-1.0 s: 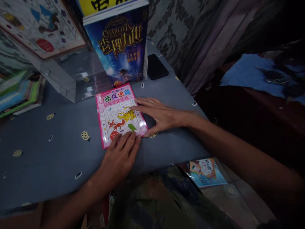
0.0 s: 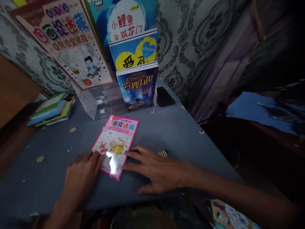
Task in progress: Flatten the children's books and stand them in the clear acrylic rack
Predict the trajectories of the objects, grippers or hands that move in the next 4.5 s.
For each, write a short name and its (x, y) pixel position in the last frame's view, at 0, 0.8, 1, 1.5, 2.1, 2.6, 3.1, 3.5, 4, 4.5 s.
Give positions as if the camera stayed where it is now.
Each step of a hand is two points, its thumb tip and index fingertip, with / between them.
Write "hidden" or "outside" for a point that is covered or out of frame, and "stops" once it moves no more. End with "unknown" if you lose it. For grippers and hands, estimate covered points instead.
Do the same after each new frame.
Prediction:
pink picture book with tiger and fox cover: (113, 144) (108, 142) (107, 140) (108, 141) (106, 145) (104, 143) (103, 137) (103, 137) (102, 137) (101, 140)
left hand: (100, 156)/(99, 159) (128, 134)/(125, 134) (127, 133)/(126, 133) (128, 133)/(126, 134) (107, 135)/(107, 130) (104, 137)/(100, 135) (103, 139)/(101, 135) (110, 165)/(112, 150) (107, 162)/(111, 152) (106, 157)/(110, 148)
right hand: (138, 194)/(122, 168) (140, 119)/(135, 116) (140, 120)/(134, 116) (138, 125)/(130, 121) (136, 130)/(127, 128) (123, 125)/(116, 124) (118, 123)/(113, 122) (118, 125)/(112, 123) (113, 145)/(113, 135) (115, 165)/(111, 138)

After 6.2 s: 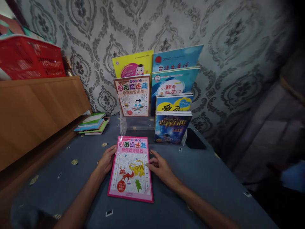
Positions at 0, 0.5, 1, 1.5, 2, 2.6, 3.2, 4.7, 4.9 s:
pink picture book with tiger and fox cover: (132, 165) (136, 160) (139, 154) (136, 156) (136, 158) (134, 147) (133, 143) (141, 143) (140, 143)
left hand: (121, 148)/(121, 147) (126, 154)/(126, 145) (130, 151)/(128, 147) (131, 155)/(130, 152) unknown
right hand: (146, 164)/(144, 153) (152, 158)/(149, 159) (159, 159)/(151, 156) (158, 163)/(150, 155) (161, 171)/(153, 160) (155, 155)/(149, 154) (154, 145)/(146, 139) (155, 138)/(164, 145) (155, 138)/(164, 143)

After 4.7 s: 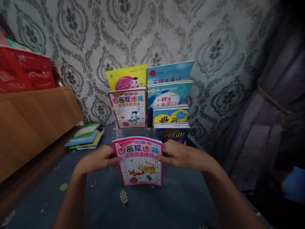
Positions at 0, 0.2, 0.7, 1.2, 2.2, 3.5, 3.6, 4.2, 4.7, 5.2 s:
pink picture book with tiger and fox cover: (140, 163) (139, 163) (139, 164) (139, 159) (133, 122) (131, 103) (131, 102) (127, 100) (129, 109) (129, 111)
left hand: (125, 159)/(119, 164) (126, 159)/(118, 165) (124, 158)/(116, 165) (124, 153)/(116, 161) (113, 127)/(111, 133) (114, 104)/(114, 104) (114, 102)/(115, 102) (112, 101)/(113, 100) (114, 106)/(115, 105) (116, 110)/(114, 108)
right hand: (155, 157)/(166, 164) (156, 157)/(166, 162) (156, 157)/(165, 164) (154, 154)/(162, 159) (154, 121)/(146, 118) (148, 100)/(145, 100) (148, 98)/(145, 98) (146, 94)/(140, 93) (147, 102)/(143, 103) (147, 100)/(145, 91)

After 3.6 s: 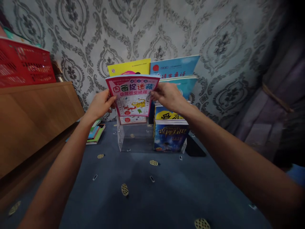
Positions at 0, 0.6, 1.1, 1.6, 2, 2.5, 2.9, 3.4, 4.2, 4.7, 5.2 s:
pink picture book with tiger and fox cover: (133, 97) (129, 96) (131, 104) (131, 107) (130, 107) (131, 105) (130, 105) (131, 105) (131, 106) (133, 105) (130, 105)
left hand: (116, 98)/(117, 98) (113, 96)/(115, 95) (115, 101)/(116, 101) (117, 106)/(115, 103) (116, 103)/(117, 101) (116, 97)/(117, 100) (115, 98)/(117, 101) (115, 100)/(117, 103) stops
right hand: (150, 94)/(147, 93) (148, 90)/(143, 88) (149, 97)/(145, 98) (149, 96)/(147, 86) (147, 94)/(145, 95) (147, 91)/(141, 85) (142, 106)/(136, 102) (141, 108)/(135, 105) (145, 110)/(139, 108) stops

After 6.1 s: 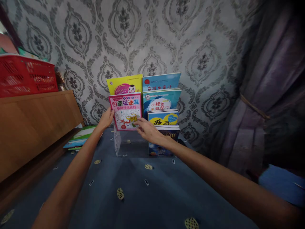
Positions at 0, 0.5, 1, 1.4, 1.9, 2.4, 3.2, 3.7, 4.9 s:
green book with white text panel: (84, 132) (84, 132) (84, 132) (84, 132) (85, 132) (85, 133) (85, 134) (84, 134) (85, 147)
left hand: (113, 110)/(115, 112) (114, 113)/(114, 111) (113, 116)/(114, 114) (101, 137)/(102, 135) (92, 138)/(89, 135) (91, 139)/(88, 140) (91, 140)/(87, 139) (86, 140)/(87, 141) (92, 152)/(92, 151)
right hand: (138, 128)/(132, 125) (140, 136)/(135, 133) (140, 160)/(135, 158) (141, 177)/(135, 177) stops

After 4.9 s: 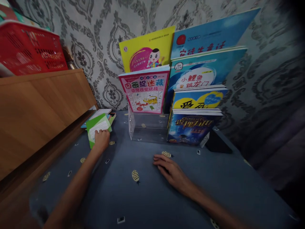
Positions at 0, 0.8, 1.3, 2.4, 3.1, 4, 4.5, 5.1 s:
green book with white text panel: (99, 130) (105, 142) (108, 152) (143, 171) (181, 175) (183, 172) (202, 184) (219, 194)
left hand: (106, 135)/(107, 134) (100, 134)/(93, 132) (104, 141)/(96, 140) (127, 157)/(119, 152) (150, 161)/(143, 160) (148, 153)/(150, 151) (157, 159)/(158, 156) (160, 160)/(166, 159)
right hand: (159, 166)/(151, 166) (158, 165)/(151, 166) (158, 166)/(151, 166) (160, 166)/(154, 165) (183, 163)/(177, 162) (186, 165)/(178, 157) (198, 172)/(187, 162) (212, 179)/(199, 168)

